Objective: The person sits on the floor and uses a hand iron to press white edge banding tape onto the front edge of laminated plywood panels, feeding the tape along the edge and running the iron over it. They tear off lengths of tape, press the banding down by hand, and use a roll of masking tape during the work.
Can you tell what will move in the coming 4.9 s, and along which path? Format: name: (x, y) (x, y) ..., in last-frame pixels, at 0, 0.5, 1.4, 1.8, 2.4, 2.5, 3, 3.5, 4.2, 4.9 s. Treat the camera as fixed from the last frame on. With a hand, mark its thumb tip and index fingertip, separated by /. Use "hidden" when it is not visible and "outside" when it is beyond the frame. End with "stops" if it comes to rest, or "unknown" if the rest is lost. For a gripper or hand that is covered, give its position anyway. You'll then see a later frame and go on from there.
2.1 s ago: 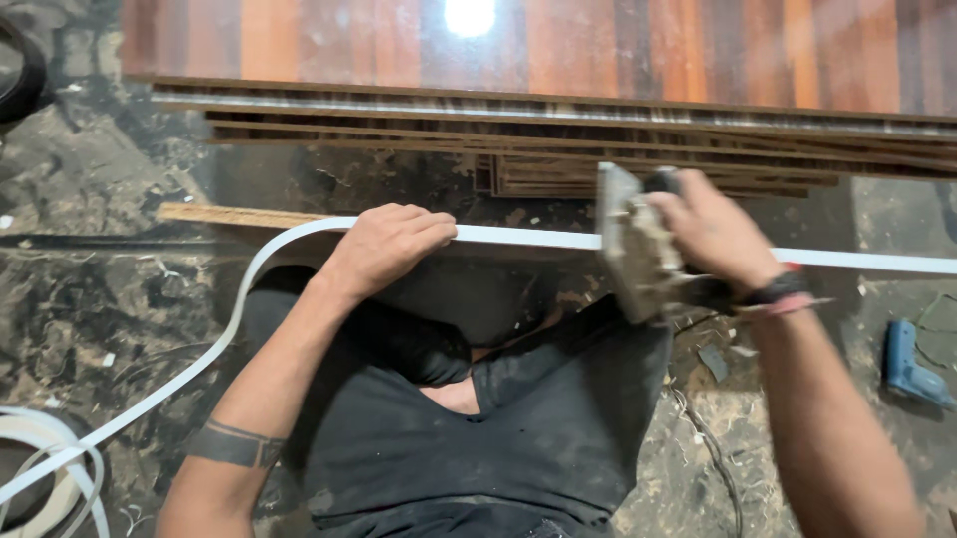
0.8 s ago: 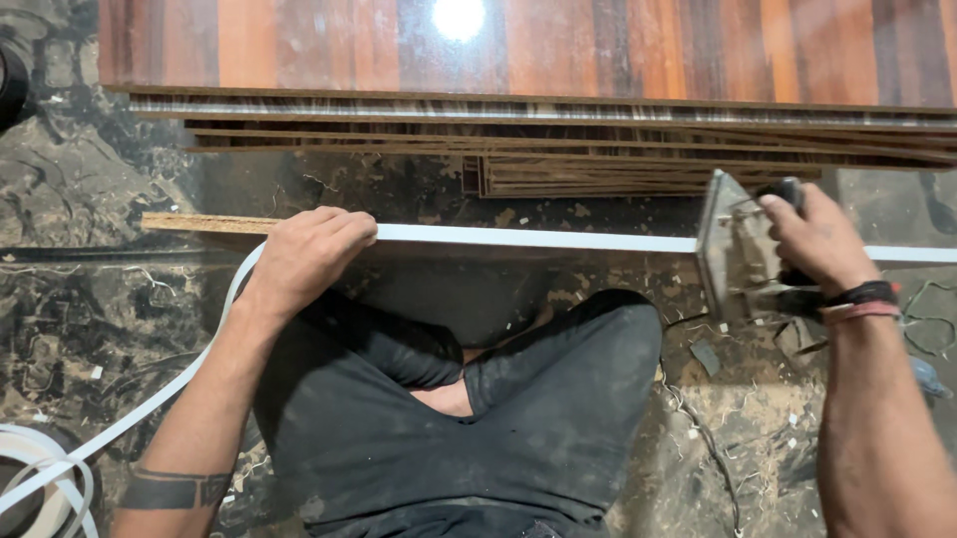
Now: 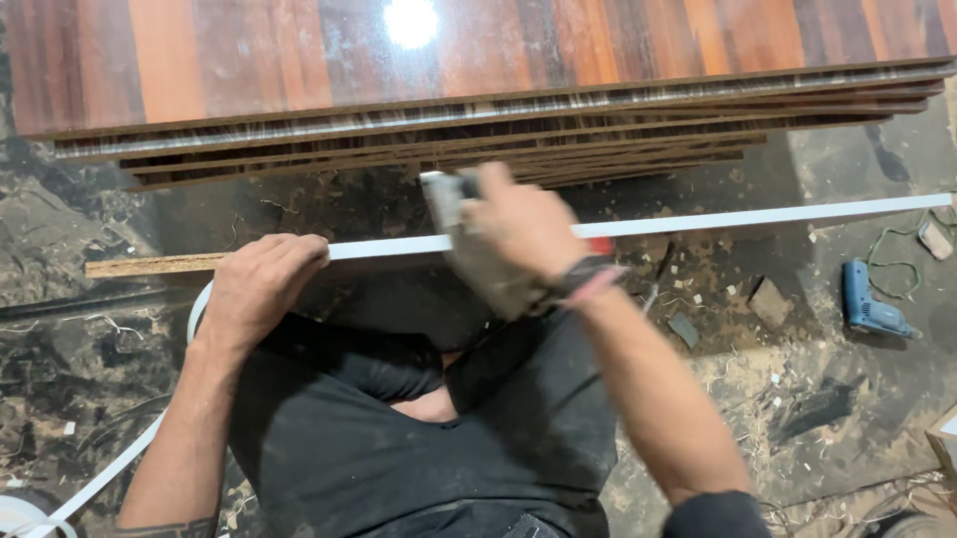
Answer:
metal hand iron: (486, 251) (765, 267) (638, 371) stops
long laminated plywood panel: (516, 247) (513, 243) (540, 240) (539, 243) (538, 242) (540, 242) (528, 244) (540, 241) (525, 246) (528, 247)
white edge banding tape: (196, 314) (205, 306) (213, 307) (210, 310) (211, 308) (211, 304) (209, 308) (197, 320) (183, 340) (188, 334)
left hand: (322, 262)/(320, 249) (321, 264)/(322, 250) (518, 254)/(518, 224) (527, 249)/(521, 235) (523, 249)/(517, 235) (523, 248)/(519, 231) (421, 257)/(416, 235) (413, 261)/(408, 237) (398, 266)/(389, 245) (378, 267)/(364, 248)
right hand: (466, 203)/(493, 185) (781, 239)/(800, 237) (626, 267)/(644, 243) (551, 247)/(557, 226) (550, 246)/(556, 226) (556, 245)/(562, 223) (669, 180)/(656, 168) (475, 225)/(462, 193) (391, 225)/(386, 171) (398, 224)/(408, 188)

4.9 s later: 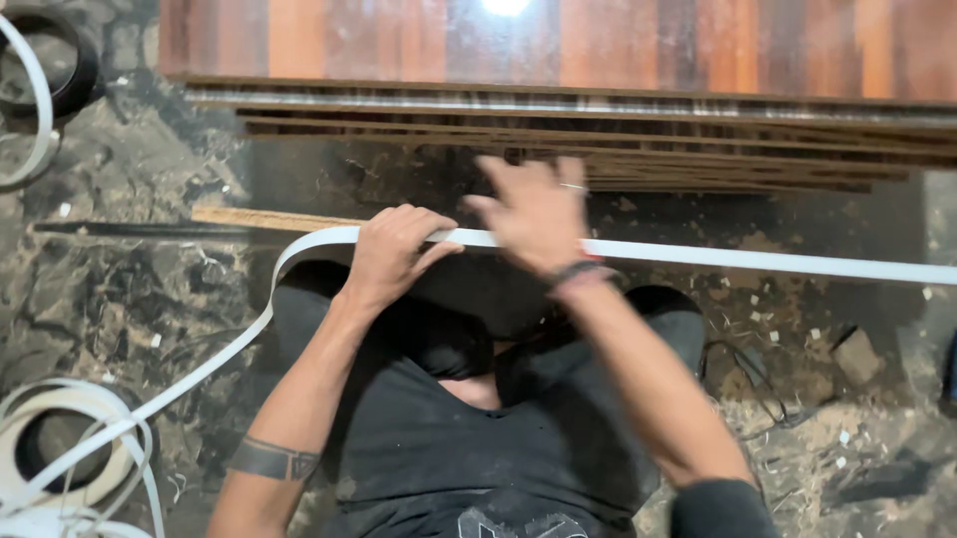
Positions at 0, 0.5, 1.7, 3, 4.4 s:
long laminated plywood panel: (613, 256) (607, 249) (616, 248) (614, 249) (913, 280)
white edge banding tape: (275, 284) (286, 267) (280, 267) (227, 337) (351, 228)
left hand: (457, 250)/(446, 228) (460, 243)/(451, 223) (455, 244)/(446, 222) (417, 242)/(406, 221) (646, 255)/(657, 230)
right hand: (483, 209)/(498, 173) (549, 220)/(561, 173) (638, 213)/(631, 185) (551, 251)/(561, 221) (678, 243)/(685, 223)

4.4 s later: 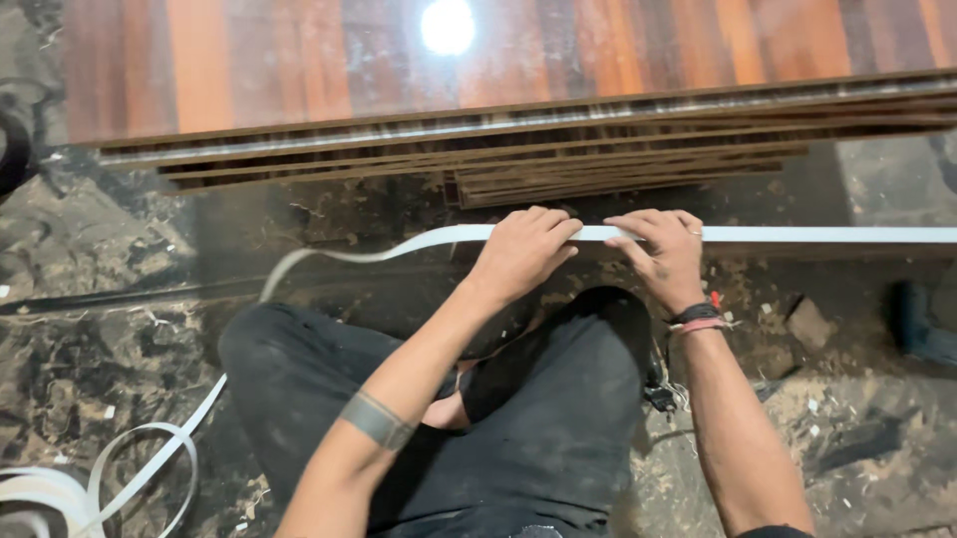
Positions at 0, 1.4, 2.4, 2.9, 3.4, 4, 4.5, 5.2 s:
metal hand iron: (661, 389) (760, 251) (693, 235) (710, 236) (506, 236) (754, 231) (591, 232) (479, 241)
long laminated plywood panel: (808, 241) (890, 240) (821, 240) (827, 237) (765, 236) (789, 239) (768, 241) (730, 248)
white edge banding tape: (284, 266) (371, 282) (344, 288) (354, 281) (307, 299) (320, 295) (309, 298) (284, 304)
left hand: (574, 254)/(579, 228) (575, 240)/(569, 223) (513, 240)/(504, 226) (515, 239)/(506, 224) (466, 232)/(461, 217) (464, 235)/(460, 222) (467, 237)/(462, 217) (454, 213)/(450, 213)
right hand: (604, 238)/(608, 219) (803, 180)/(797, 218) (717, 157)/(714, 169) (739, 153)/(737, 191) (509, 165)/(534, 182) (796, 159)/(792, 191) (608, 164)/(620, 190) (493, 164)/(521, 184)

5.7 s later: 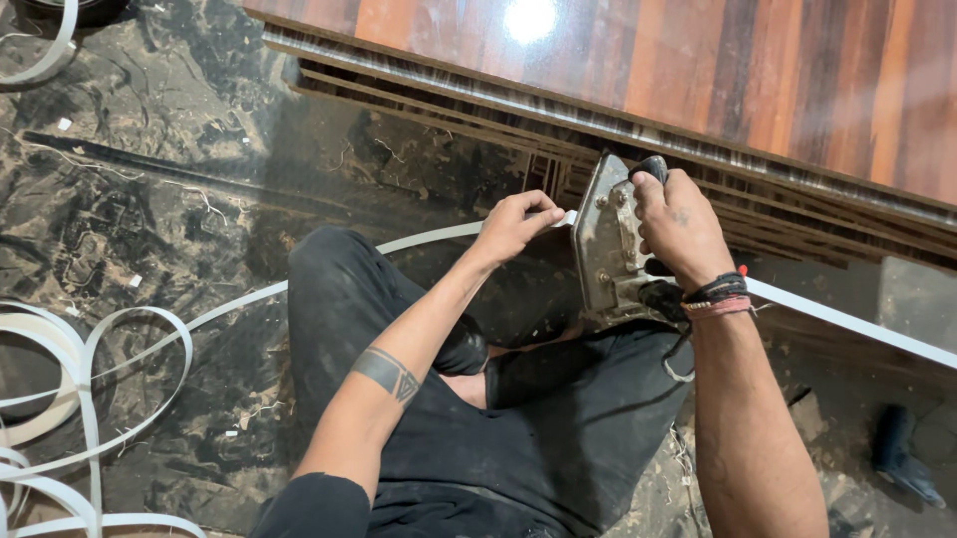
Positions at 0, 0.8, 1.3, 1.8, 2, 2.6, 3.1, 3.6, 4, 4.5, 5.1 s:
metal hand iron: (616, 244) (612, 249) (611, 247) (636, 255) (696, 277) (754, 302) (662, 268) (612, 249) (790, 311) (729, 408) (680, 437)
long laminated plywood panel: (864, 333) (864, 333) (864, 333) (873, 337) (890, 345) (918, 350) (896, 342) (893, 344) (950, 362) (954, 359) (884, 340)
white edge banding tape: (411, 241) (411, 232) (376, 227) (404, 206) stops
left hand: (573, 205)/(565, 209) (585, 205)/(568, 202) (477, 215)/(479, 199) (565, 238)/(577, 196) (573, 237)/(579, 211) (610, 228)/(614, 213) (574, 235)/(583, 202) (564, 235)/(567, 171) (580, 236)/(582, 214) (575, 240)/(574, 217) (571, 242)/(569, 219)
right hand: (637, 173)/(644, 202) (634, 172)/(643, 201) (632, 168)/(642, 198) (657, 190)/(667, 214) (725, 221)/(727, 244) (785, 249)/(781, 270) (681, 207)/(694, 218) (616, 189)/(634, 193) (824, 261)/(829, 280) (725, 394)/(743, 397) (827, 298)/(822, 300)

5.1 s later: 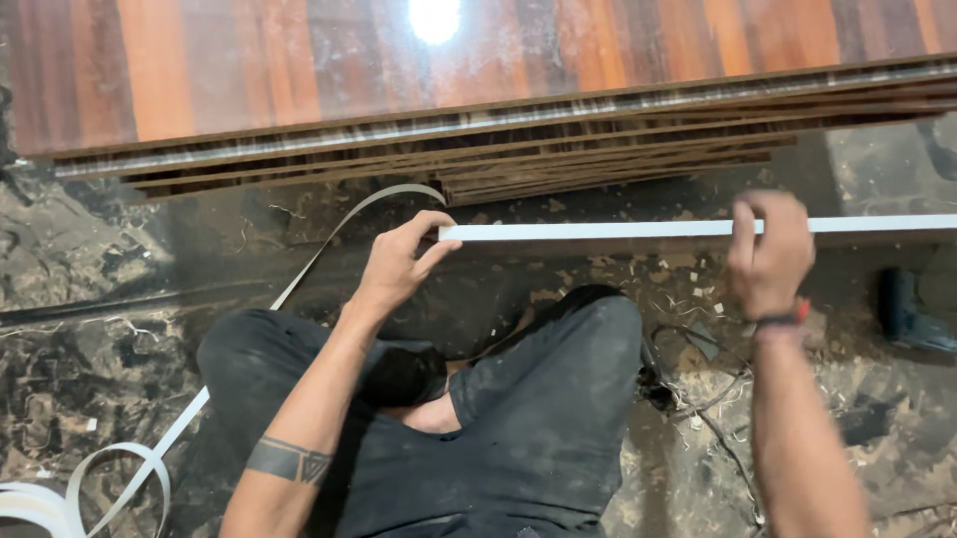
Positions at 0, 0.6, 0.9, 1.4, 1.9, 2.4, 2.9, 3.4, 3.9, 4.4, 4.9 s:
long laminated plywood panel: (778, 233) (712, 238) (719, 241) (707, 244) (749, 246) (747, 252) (769, 274) (597, 264) (374, 297) (448, 290) (459, 288)
left hand: (456, 244)/(447, 222) (446, 226)/(440, 203) (453, 236)/(455, 218) (444, 227)/(434, 196) (452, 252)/(449, 234) (452, 245)/(447, 211) (476, 274)/(464, 257) (227, 314)/(221, 285) (335, 307)/(336, 280) (446, 297)/(435, 275) (501, 297)/(494, 271)
right hand: (725, 205)/(724, 209) (371, 234)/(373, 178) (533, 224)/(518, 215) (333, 246)/(359, 214) (548, 201)/(563, 211) (345, 256)/(343, 193) (687, 267)/(694, 241) (679, 254)/(681, 239) (535, 286)/(540, 262) (700, 268)/(712, 235) (585, 451)/(595, 427)

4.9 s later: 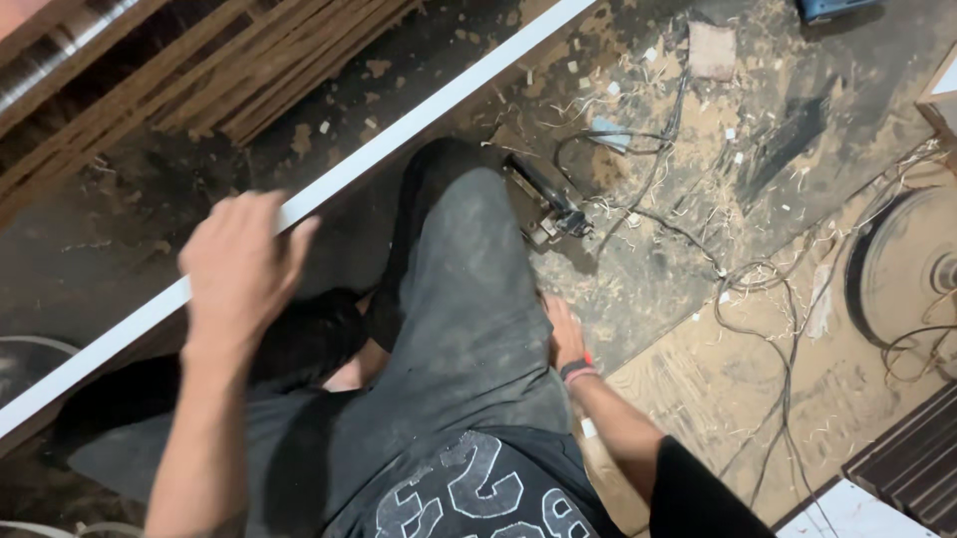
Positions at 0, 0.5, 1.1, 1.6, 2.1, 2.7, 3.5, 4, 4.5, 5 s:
long laminated plywood panel: (254, 242) (230, 261) (154, 303) (104, 337) (138, 329) (186, 301) (335, 169) (224, 242) (55, 354) (32, 384)
flat metal scraper blade: hidden (551, 258) (436, 191) (292, 200) (160, 208) (192, 172) outside (338, 11) (218, 140) (369, 32)
left hand: (312, 224)/(281, 201) (394, 167)/(365, 133) (422, 190)/(427, 135) (278, 197)/(288, 149) (275, 208)/(295, 194) (332, 173)/(330, 164) outside (347, 11)/outside (160, 125)/(91, 60) (154, 330)/(107, 325)
right hand: (524, 305)/(526, 277) (541, 267)/(551, 250) (467, 181)/(460, 179) outside outside outside outside outside (217, 114)/(146, 16) (351, 141)/(324, 153)

